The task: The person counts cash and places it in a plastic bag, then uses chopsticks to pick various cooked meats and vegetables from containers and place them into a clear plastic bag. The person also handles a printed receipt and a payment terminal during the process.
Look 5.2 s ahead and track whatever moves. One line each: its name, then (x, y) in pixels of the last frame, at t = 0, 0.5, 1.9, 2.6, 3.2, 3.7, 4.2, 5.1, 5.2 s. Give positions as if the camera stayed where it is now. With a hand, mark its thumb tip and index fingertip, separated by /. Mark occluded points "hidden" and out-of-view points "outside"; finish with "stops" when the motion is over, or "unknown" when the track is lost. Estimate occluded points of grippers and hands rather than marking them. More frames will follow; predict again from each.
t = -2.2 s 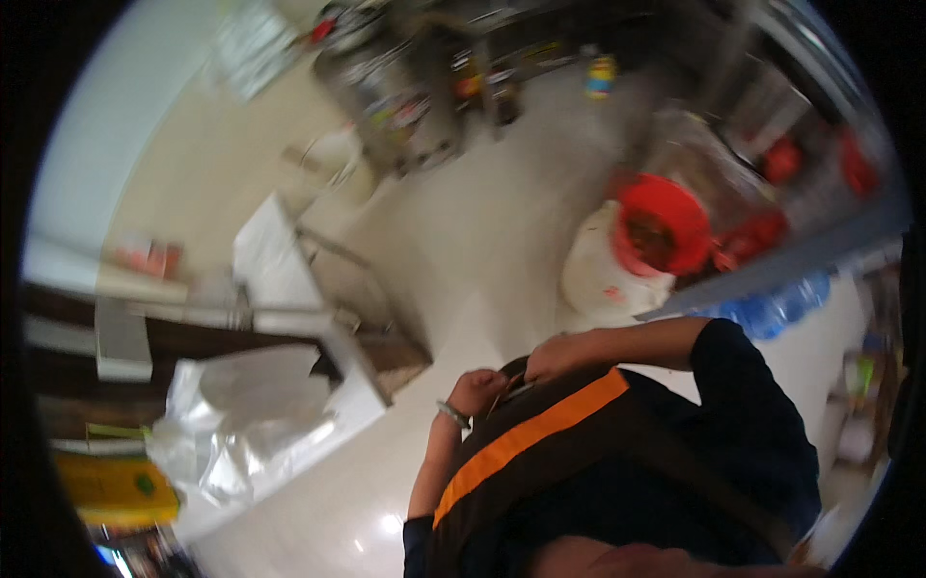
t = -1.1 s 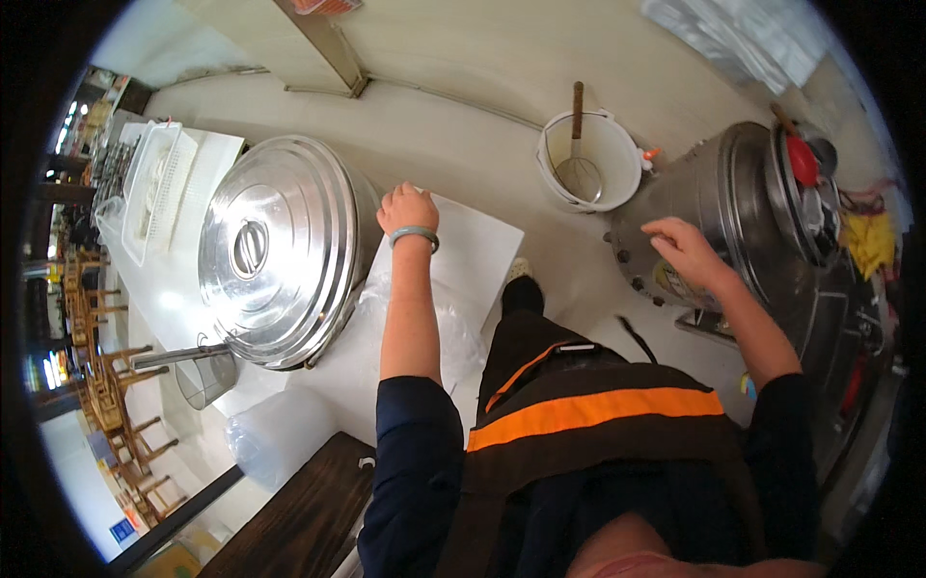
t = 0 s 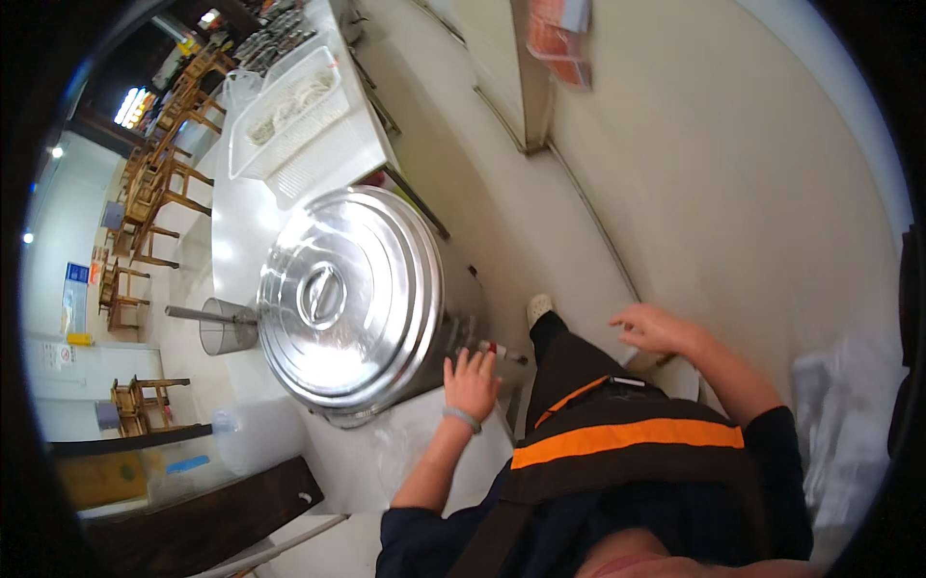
left hand: (497, 375)/(491, 359) (489, 205)/(483, 205) outside outside outside outside outside outside outside
right hand: (625, 335)/(615, 321) (638, 239)/(634, 229) (418, 33)/(425, 37) outside outside outside outside outside outside

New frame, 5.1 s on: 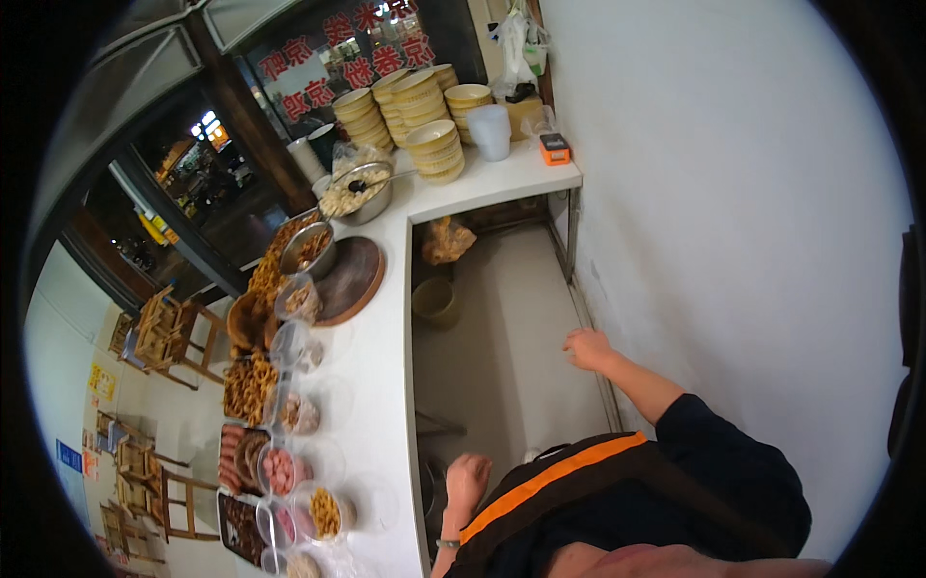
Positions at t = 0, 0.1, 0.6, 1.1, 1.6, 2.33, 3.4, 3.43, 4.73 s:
stack of banknotes: hidden hidden hidden hidden hidden hidden (534, 34) (533, 30) (445, 178)
left hand: (492, 464)/(489, 462) (497, 401)/(495, 398) (490, 233)/(489, 229) (482, 96)/(482, 89) (531, 48)/(534, 47) (515, 42)/(519, 36) (515, 47)/(517, 46) (515, 47)/(517, 46) (444, 189)/(440, 174)
right hand: (573, 354)/(575, 345) (568, 319)/(569, 312) (553, 114)/(552, 113) (543, 34)/(549, 20) (516, 21)/(517, 22) (529, 40)/(540, 42) (539, 32)/(539, 32) (538, 29)/(539, 28) (454, 169)/(453, 175)

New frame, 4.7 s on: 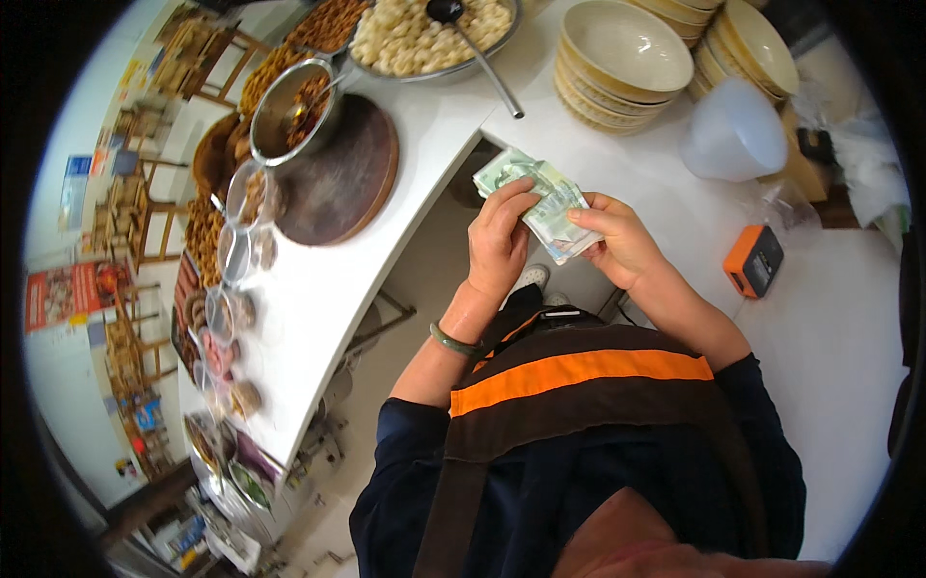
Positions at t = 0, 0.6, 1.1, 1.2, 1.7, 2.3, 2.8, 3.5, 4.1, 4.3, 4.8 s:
stack of banknotes: (541, 204) (457, 242) (365, 308) (366, 316) (347, 312) (327, 291) (333, 301) (340, 310) stops
left hand: (523, 216)/(536, 194) (446, 250)/(456, 245) (356, 308)/(365, 290) (356, 318)/(365, 298) (337, 317)/(337, 297) (326, 315)/(323, 295) (336, 317)/(343, 308) (329, 315)/(333, 306) stops
right hand: (573, 209)/(565, 203) (476, 244)/(465, 217) (339, 232)/(340, 227) (325, 223)/(319, 226) (326, 253)/(331, 261) (330, 284)/(321, 278) (325, 281)/(334, 274) (329, 284)/(336, 279) (321, 288)/(326, 289) (322, 287)/(329, 284) (325, 290)/(332, 284)

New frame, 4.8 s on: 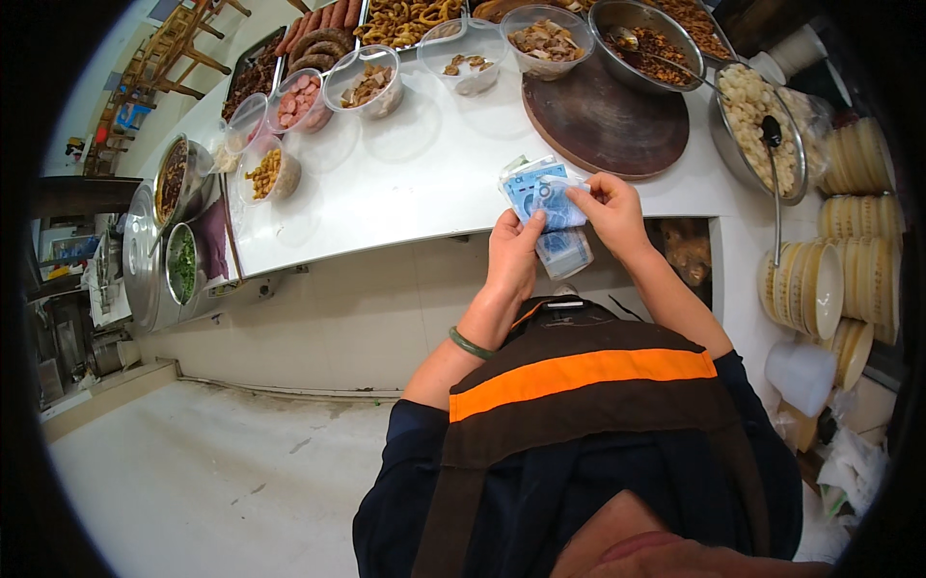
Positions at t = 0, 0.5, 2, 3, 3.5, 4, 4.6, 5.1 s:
left hand: (534, 208)/(542, 204) (538, 214)/(543, 210) (537, 215)/(542, 213) (527, 212)/(537, 206) (529, 214)/(538, 207) (522, 210)/(533, 202) (511, 207)/(527, 202) (508, 205)/(520, 202)

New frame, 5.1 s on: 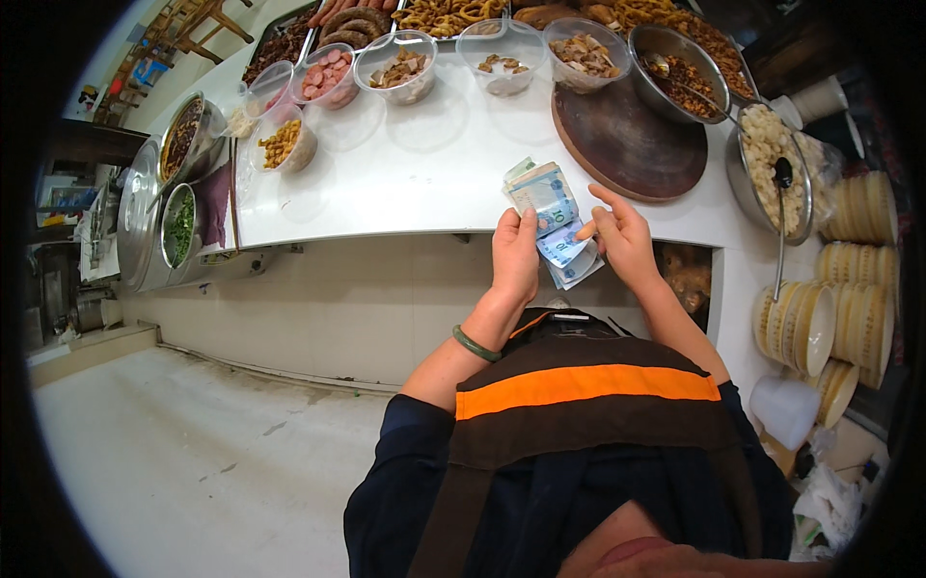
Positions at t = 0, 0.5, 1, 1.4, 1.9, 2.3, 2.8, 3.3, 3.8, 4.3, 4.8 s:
right hand: (589, 216)/(586, 195) (588, 208)/(587, 204) (580, 209)/(586, 211) (587, 227)/(587, 225) (587, 236)/(584, 243) (578, 210)/(587, 209) (582, 216)/(579, 204) (578, 212)/(578, 215) (577, 208)/(575, 202) (575, 205)/(579, 207) (578, 215)/(577, 199)

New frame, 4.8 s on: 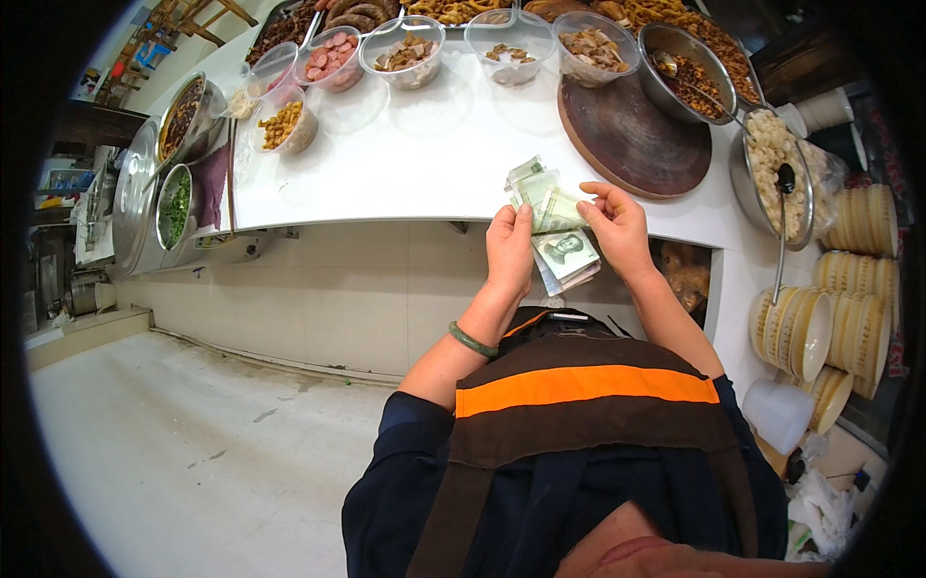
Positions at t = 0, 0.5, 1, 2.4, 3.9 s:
stack of banknotes: (554, 224) (550, 225) (549, 226) (493, 244) (485, 202)
left hand: (525, 205)/(538, 206) (522, 206)/(534, 206) (522, 206)/(535, 206) (459, 230)/(486, 243) (480, 209)/(471, 192)
right hand: (581, 206)/(581, 191) (578, 208)/(579, 189) (566, 201)/(569, 198) (506, 242)/(497, 229) (486, 213)/(478, 198)

